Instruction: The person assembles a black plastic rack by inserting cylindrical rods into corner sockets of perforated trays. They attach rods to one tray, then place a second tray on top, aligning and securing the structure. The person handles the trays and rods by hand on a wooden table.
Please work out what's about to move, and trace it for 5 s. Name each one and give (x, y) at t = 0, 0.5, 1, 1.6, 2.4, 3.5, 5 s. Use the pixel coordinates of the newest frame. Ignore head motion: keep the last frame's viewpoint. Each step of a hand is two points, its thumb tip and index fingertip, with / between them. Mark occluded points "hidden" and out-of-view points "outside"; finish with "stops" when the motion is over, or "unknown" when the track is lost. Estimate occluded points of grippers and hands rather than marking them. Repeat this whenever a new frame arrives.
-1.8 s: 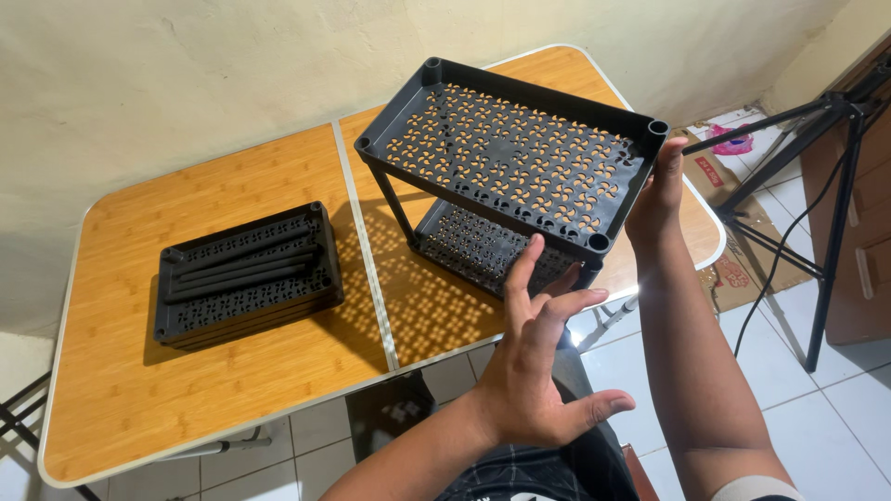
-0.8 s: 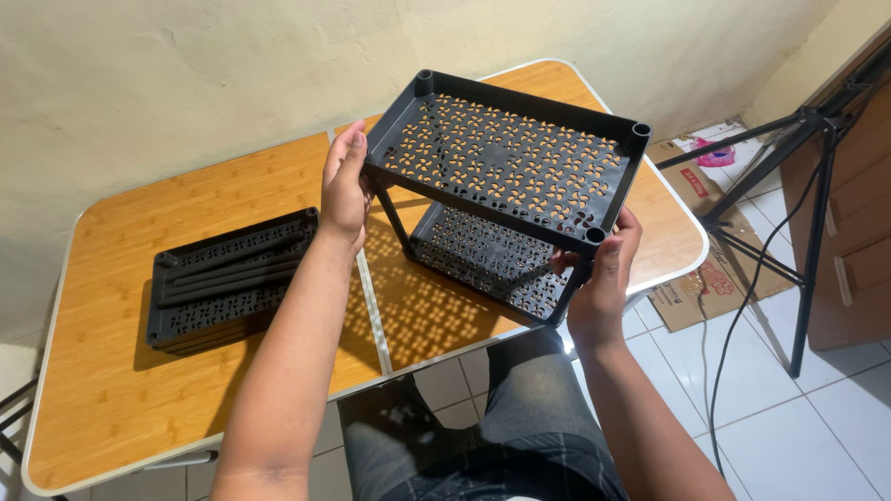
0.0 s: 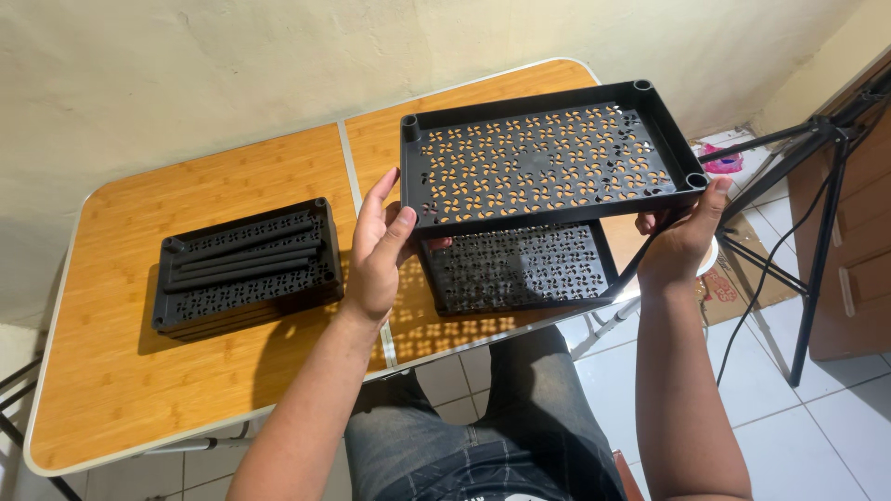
left hand: (407, 207)/(401, 168) (408, 227)/(394, 174) (406, 244)/(415, 185) (420, 238)/(416, 197) (420, 235)/(424, 216) (376, 162)/(381, 140) (438, 262)/(440, 241)
right hand: (730, 181)/(669, 182) (712, 187)/(671, 205) (658, 242)/(707, 235) (432, 244)/(415, 240) (430, 247)/(412, 250) (414, 283)/(448, 262) (560, 286)/(602, 225)

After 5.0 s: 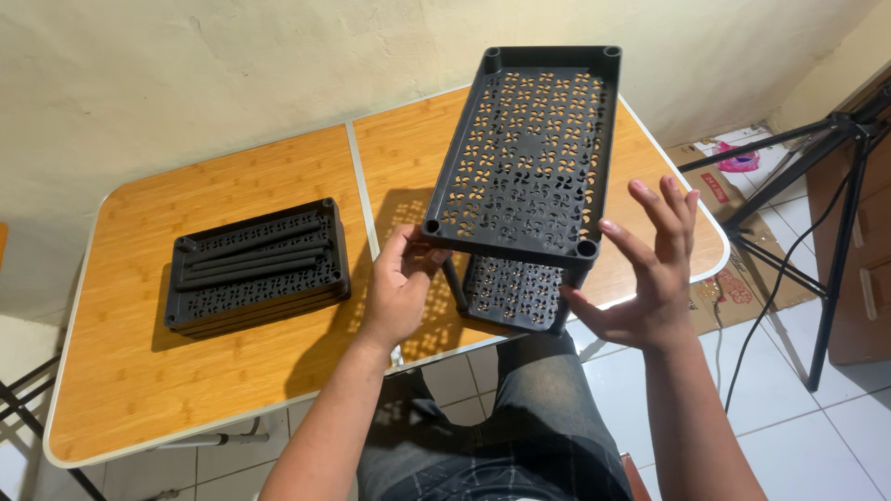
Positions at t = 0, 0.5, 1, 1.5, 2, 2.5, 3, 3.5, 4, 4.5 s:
black perforated tray with four upright rods: (521, 260) (533, 249) (527, 244) (525, 237) (525, 236) (520, 238) (513, 240) (529, 236) stops
left hand: (440, 257)/(442, 236) (497, 274)/(471, 220) (491, 271)/(495, 219) (500, 263)/(508, 230) (511, 268)/(517, 241) (503, 268)/(516, 244) (501, 236)/(498, 217) (547, 237)/(573, 214) (566, 238)/(599, 217) (580, 249)/(609, 223)
right hand: (561, 282)/(602, 220) (556, 278)/(613, 272) (500, 285)/(524, 262) (511, 280)/(529, 251) (525, 275)/(541, 262) (528, 272)/(546, 259) (560, 260)/(595, 229) (571, 254)/(627, 234) (579, 254)/(621, 235) (579, 254)/(618, 243)

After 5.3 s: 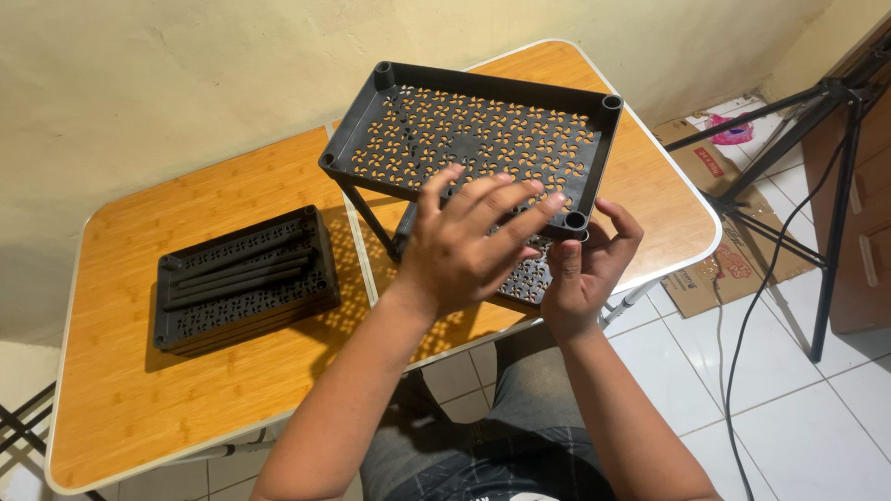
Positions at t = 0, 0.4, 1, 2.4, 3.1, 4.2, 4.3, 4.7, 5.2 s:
black perforated plastic tray: (468, 147) (467, 138) (481, 138) (480, 133) (485, 127) (166, 192) (163, 204) (208, 254) (222, 265)
black perforated tray with four upright rods: (480, 246) (479, 246) (486, 249) (490, 247) (487, 247) (496, 235) stops
left hand: (537, 246)/(550, 197) (340, 112)/(334, 110) (338, 110)/(363, 124) (347, 179)/(346, 127) (357, 178)/(345, 126) (20, 300)/outside (28, 307)/(8, 271) (125, 320)/(112, 305) (144, 325)/(134, 312)
right hand: (574, 242)/(602, 204) (602, 186)/(609, 144) (632, 166)/(618, 134) (614, 174)/(629, 128) (626, 173)/(640, 125) (324, 256)/(359, 168) (316, 253)/(342, 177) (307, 264)/(311, 217) (310, 273)/(316, 228)

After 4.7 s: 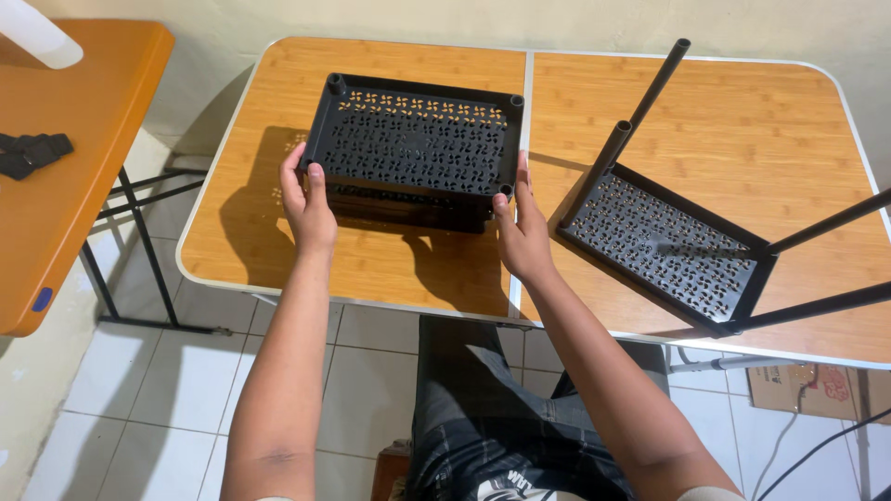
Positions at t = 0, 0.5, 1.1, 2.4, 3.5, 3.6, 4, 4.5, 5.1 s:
black perforated plastic tray: (414, 141) (411, 156) (406, 156) (401, 156) (401, 156) (401, 158) (400, 156) (411, 158) (411, 158)
left hand: (314, 165)/(305, 145) (319, 177)/(311, 160) (323, 190)/(310, 168) (318, 193)/(303, 173) (320, 191)/(295, 168) (318, 192)/(296, 169) (318, 193)/(301, 170) (320, 197)/(290, 177) (377, 224)/(297, 190)
right hand: (499, 195)/(524, 152) (487, 204)/(513, 164) (479, 217)/(508, 171) (468, 231)/(503, 175) (469, 233)/(497, 179) (469, 233)/(497, 180) (469, 234)/(502, 178) (473, 237)/(510, 180) (701, 330)/(775, 326)

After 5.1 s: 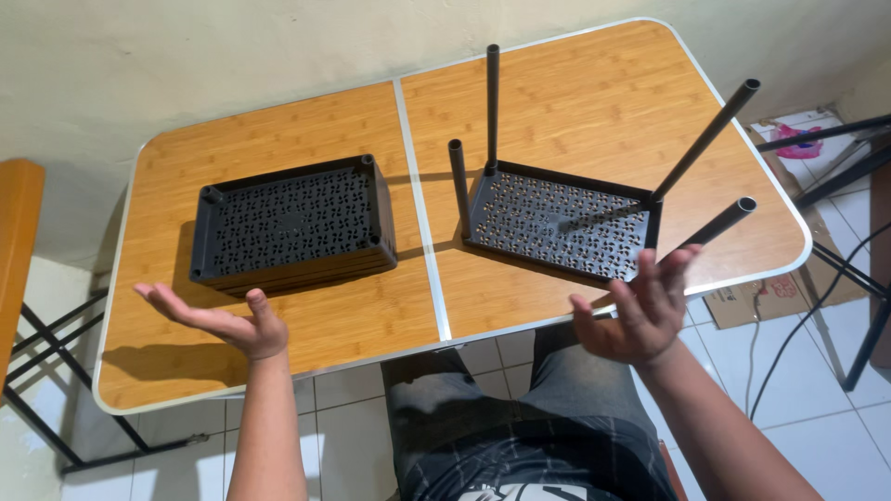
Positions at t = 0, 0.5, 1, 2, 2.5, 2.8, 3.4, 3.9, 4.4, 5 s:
black perforated tray with four upright rods: (561, 225) (561, 225) (555, 215) (544, 202) (539, 196) (538, 195) (553, 189) (559, 185) (559, 187) (545, 197)
left hand: (257, 291)/(155, 289) (537, 253)/(533, 222) (665, 266)/(675, 230) (632, 259)/(643, 239) (605, 265)/(601, 244) (602, 262)/(600, 246) (574, 259)/(578, 237) (574, 252)/(577, 221) (591, 252)/(596, 235) (606, 261)/(610, 243)
right hand: (575, 291)/(613, 273) (659, 276)/(706, 221) (637, 278)/(641, 257) (614, 283)/(621, 265) (581, 284)/(593, 265) (583, 284)/(589, 265) (573, 281)/(584, 264) (571, 276)/(587, 264) (570, 279)/(590, 266) (582, 283)/(592, 269)

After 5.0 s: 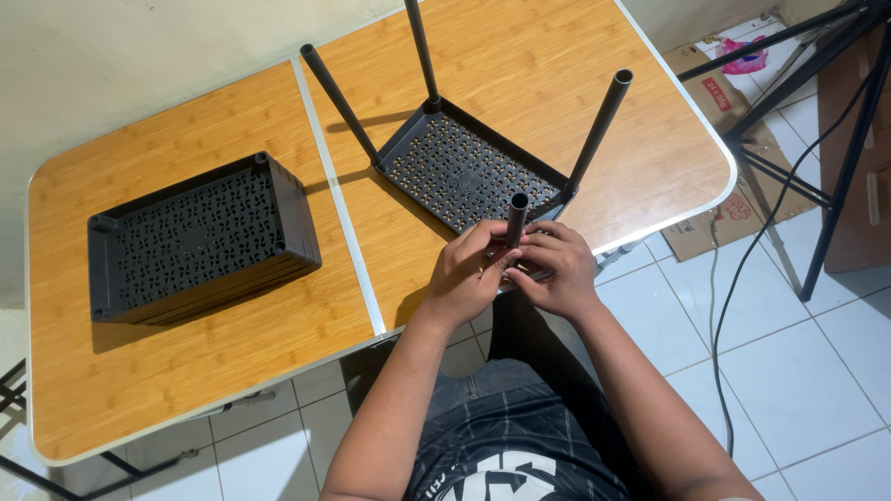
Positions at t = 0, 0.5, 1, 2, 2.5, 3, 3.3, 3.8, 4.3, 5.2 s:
left hand: (517, 249)/(517, 230) (526, 252)/(532, 240) (529, 255)/(530, 247) (527, 253)/(530, 245) (529, 249)/(531, 238) (531, 251)/(529, 234) (530, 251)/(527, 235) (543, 258)/(536, 202) (533, 237)/(525, 257) (529, 232)/(534, 242)

